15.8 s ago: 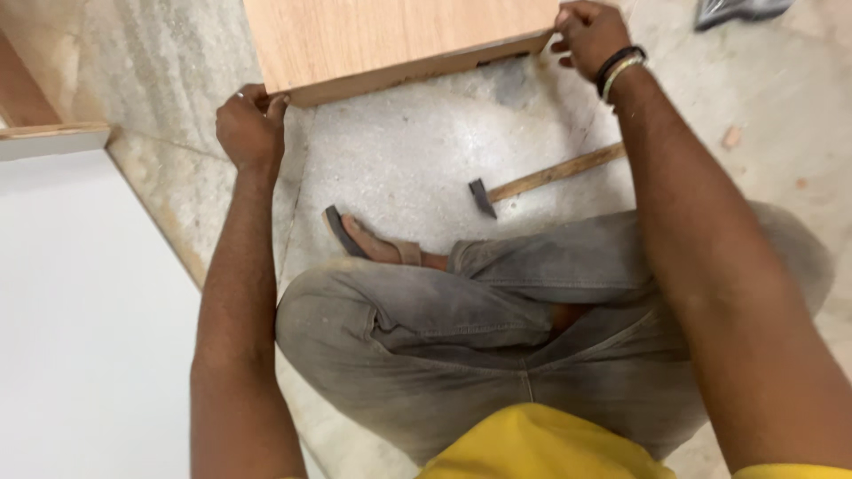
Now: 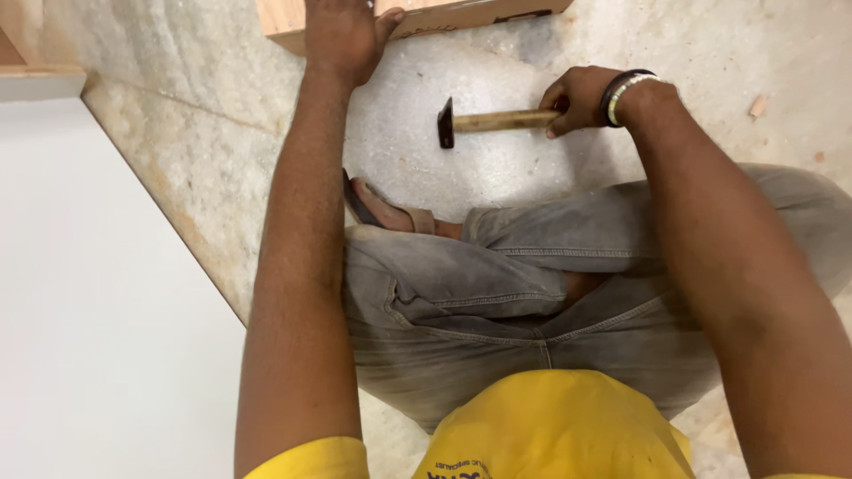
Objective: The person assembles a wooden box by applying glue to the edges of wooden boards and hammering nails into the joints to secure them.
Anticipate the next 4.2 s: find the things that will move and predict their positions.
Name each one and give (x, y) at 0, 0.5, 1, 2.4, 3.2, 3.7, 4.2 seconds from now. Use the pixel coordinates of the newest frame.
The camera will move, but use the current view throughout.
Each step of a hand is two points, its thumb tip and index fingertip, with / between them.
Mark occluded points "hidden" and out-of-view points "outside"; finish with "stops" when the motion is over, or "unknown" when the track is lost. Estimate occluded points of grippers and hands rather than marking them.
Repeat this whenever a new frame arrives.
wooden-handled hammer: (532, 120) (547, 91) stops

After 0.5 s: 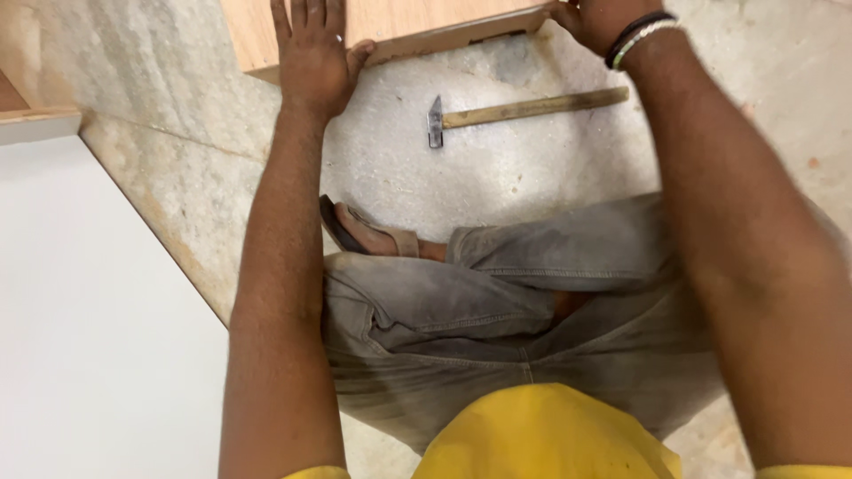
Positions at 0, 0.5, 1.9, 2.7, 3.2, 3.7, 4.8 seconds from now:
left hand: (377, 38)/outside (379, 41)/outside (347, 19)/(349, 12) (357, 14)/(347, 21) (355, 11)/(344, 16) unknown

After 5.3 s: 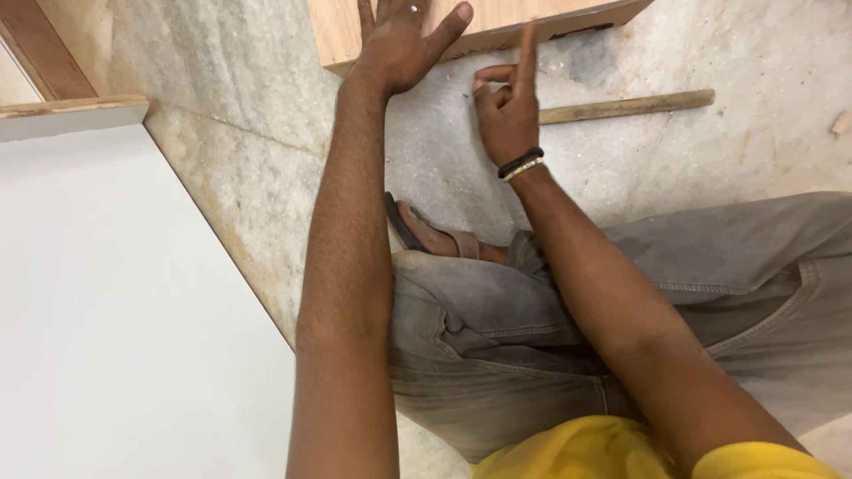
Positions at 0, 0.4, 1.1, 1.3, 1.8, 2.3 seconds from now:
left hand: (465, 21)/outside (465, 24)/outside (471, 30)/outside (474, 33)/outside stops
right hand: (470, 96)/(518, 30) (456, 110)/(501, 38) (562, 51)/(632, 16) (508, 83)/(566, 29) (508, 88)/(559, 34) (542, 70)/(586, 27)

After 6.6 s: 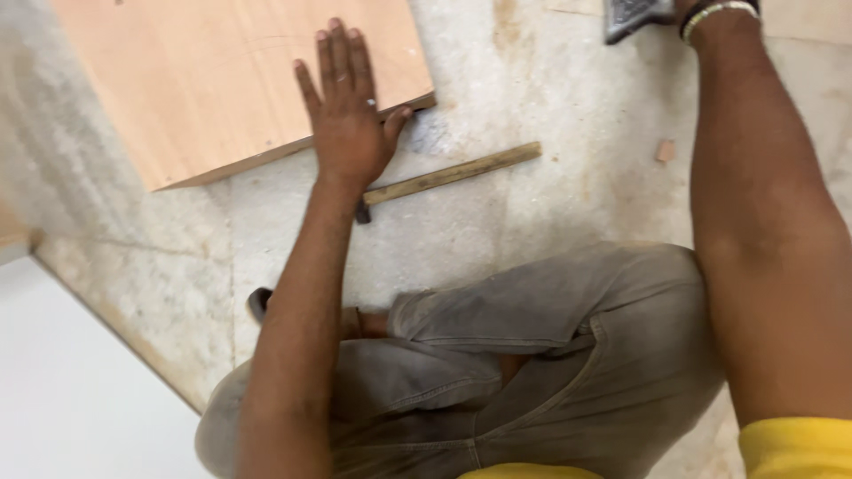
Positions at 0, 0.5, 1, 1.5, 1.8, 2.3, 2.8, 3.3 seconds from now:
wooden-handled hammer: (446, 176) (446, 176) (446, 176) (446, 176) (446, 176) (446, 176) (474, 164) (546, 63)
left hand: (411, 112)/(345, 32) (412, 102)/(368, 39) (410, 103)/(372, 48) (402, 109)/(383, 70) (385, 93)/(377, 64) (386, 86)/(391, 85) (400, 76)/(399, 71) (408, 68)/(403, 62)

